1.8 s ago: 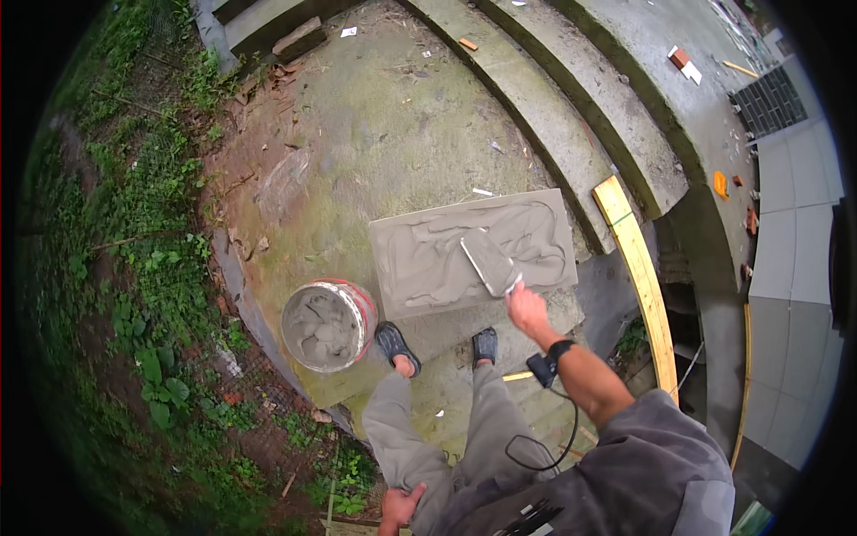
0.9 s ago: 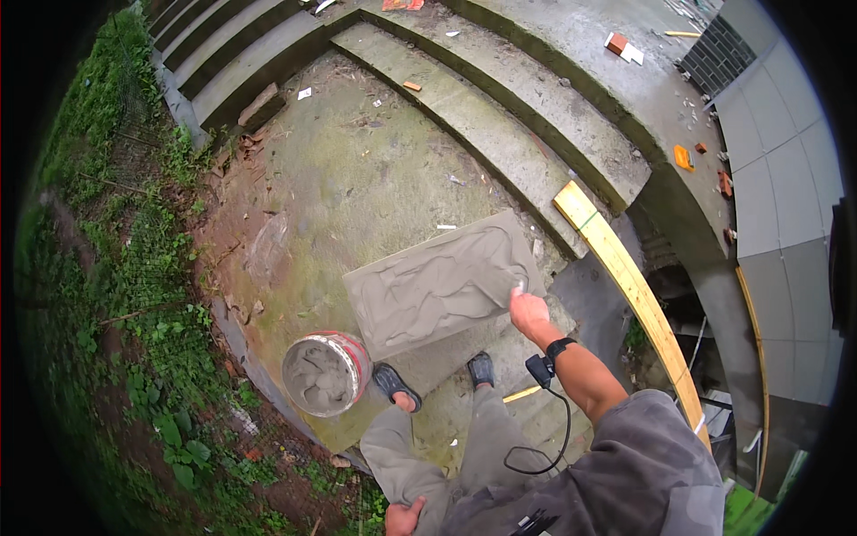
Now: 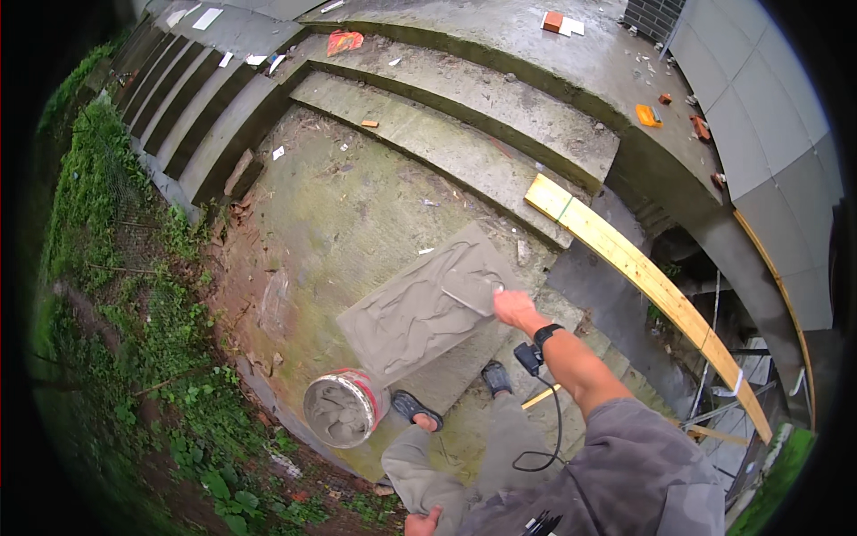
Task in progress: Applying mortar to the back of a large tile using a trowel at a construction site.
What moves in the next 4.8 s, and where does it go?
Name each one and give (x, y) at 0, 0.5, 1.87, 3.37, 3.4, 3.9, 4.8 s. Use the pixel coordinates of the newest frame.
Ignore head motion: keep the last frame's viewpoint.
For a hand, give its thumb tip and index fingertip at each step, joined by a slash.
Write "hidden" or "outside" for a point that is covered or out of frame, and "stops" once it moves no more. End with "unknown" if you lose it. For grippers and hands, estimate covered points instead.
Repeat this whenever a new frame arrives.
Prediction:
metal trowel: (470, 291) (501, 296) (434, 368) hidden hidden hidden hidden
left hand: (435, 510)/(430, 519) (430, 507)/(426, 516) (444, 503)/(442, 521) (362, 384)/(368, 384) (362, 385)/(367, 385) (363, 382)/(366, 385) (377, 421)/(378, 425)
right hand: (495, 304)/(502, 296) (515, 325)/(519, 321) (463, 390)/(470, 382) (529, 282)/(532, 277) (525, 283)/(529, 278) (522, 284)/(527, 280) (573, 386)/(574, 386)

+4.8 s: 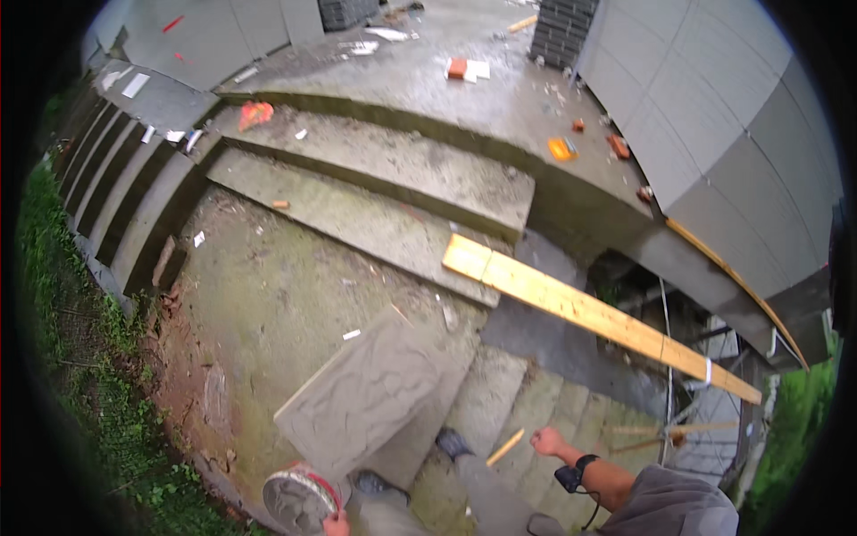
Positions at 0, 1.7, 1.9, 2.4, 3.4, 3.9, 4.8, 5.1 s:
left hand: (340, 510)/(342, 513) (379, 136)/(370, 146) (387, 49)/(379, 62) outside outside outside stops
right hand: (532, 442)/(533, 441) (584, 63)/(585, 70) (576, 32)/(579, 38) (542, 4)/(542, 6) outside outside outside outside

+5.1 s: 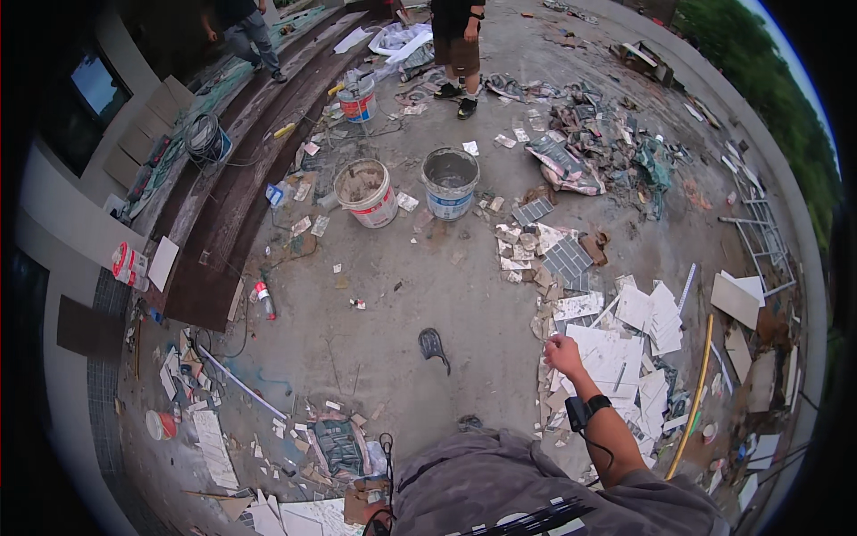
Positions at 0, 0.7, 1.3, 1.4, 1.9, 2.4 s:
left hand: (386, 499)/(382, 501) (340, 348)/(343, 353) (371, 338)/(387, 344) (373, 335)/(388, 341) (452, 368)/(451, 374) (519, 382)/(528, 381)
right hand: (547, 344)/(545, 345) (451, 175)/(456, 171) (455, 167)/(459, 164) (456, 168)/(460, 164) (454, 169)/(456, 166) (461, 180)/(461, 179)

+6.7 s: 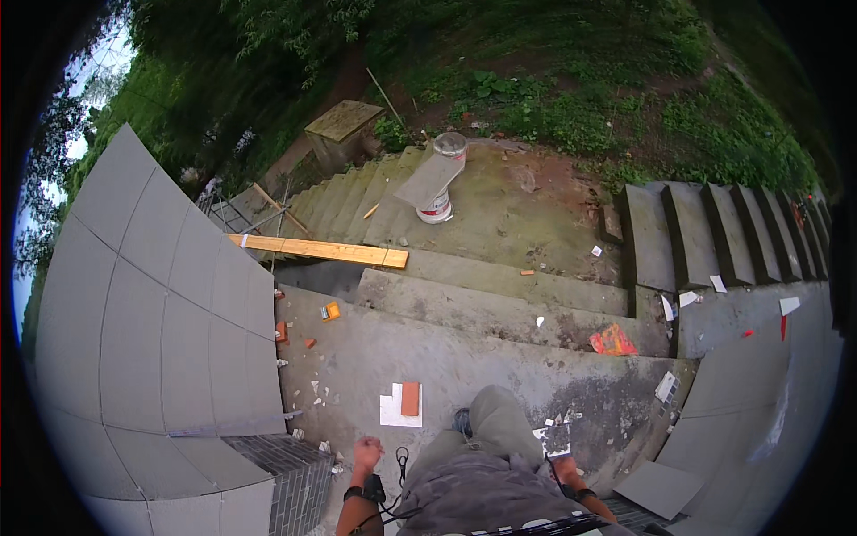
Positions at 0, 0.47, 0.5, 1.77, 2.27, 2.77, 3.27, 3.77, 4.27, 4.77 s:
left hand: (375, 441)/(377, 445) (394, 389)/(390, 390) (396, 389)/(394, 391) (353, 245)/(355, 249) (338, 229)/(339, 233) (320, 173)/(321, 175) (397, 146)/(395, 147) (442, 161)/(442, 162) (439, 157)/(441, 158) (435, 155)/(437, 156)
right hand: (547, 466)/(544, 467) (554, 326)/(549, 327) (555, 317)/(550, 320) (453, 203)/(452, 206) (448, 192)/(445, 193) (405, 225)/(404, 227) (389, 214)/(384, 213) (392, 215)/(388, 216) (398, 206)/(395, 210) (398, 207)/(396, 212)

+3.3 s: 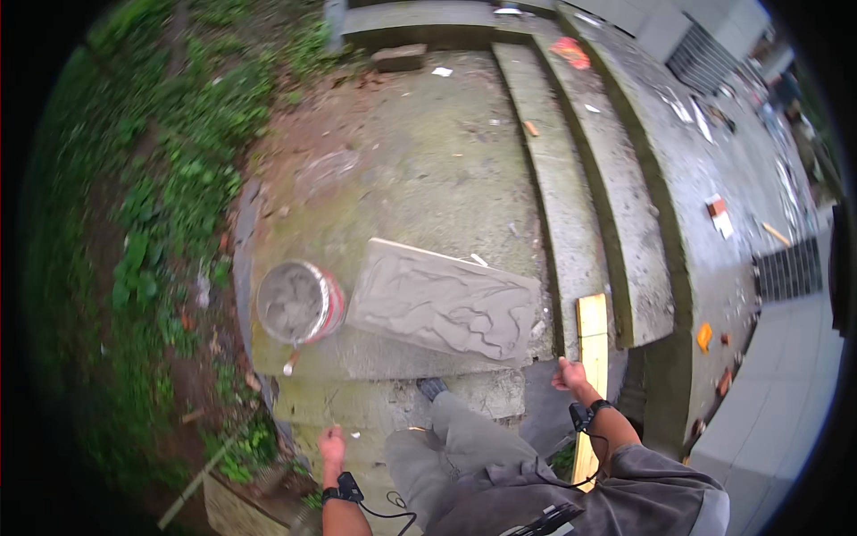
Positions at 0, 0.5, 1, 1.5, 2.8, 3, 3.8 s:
large mortar-covered tile: (445, 303) (445, 303) (457, 301) (458, 305) (501, 356) (506, 353) outside
left hand: (337, 427)/(343, 431) (340, 308)/(336, 311) (354, 303)/(347, 303) (358, 310)/(350, 310) (323, 321)/(332, 329) (300, 267)/(329, 275) (166, 186)/(267, 79)
right hand: (561, 357)/(557, 370) (537, 362)/(530, 372) (526, 353)/(521, 362) (528, 352)/(525, 357) (547, 389)/(547, 380) (589, 411)/(589, 400) unknown

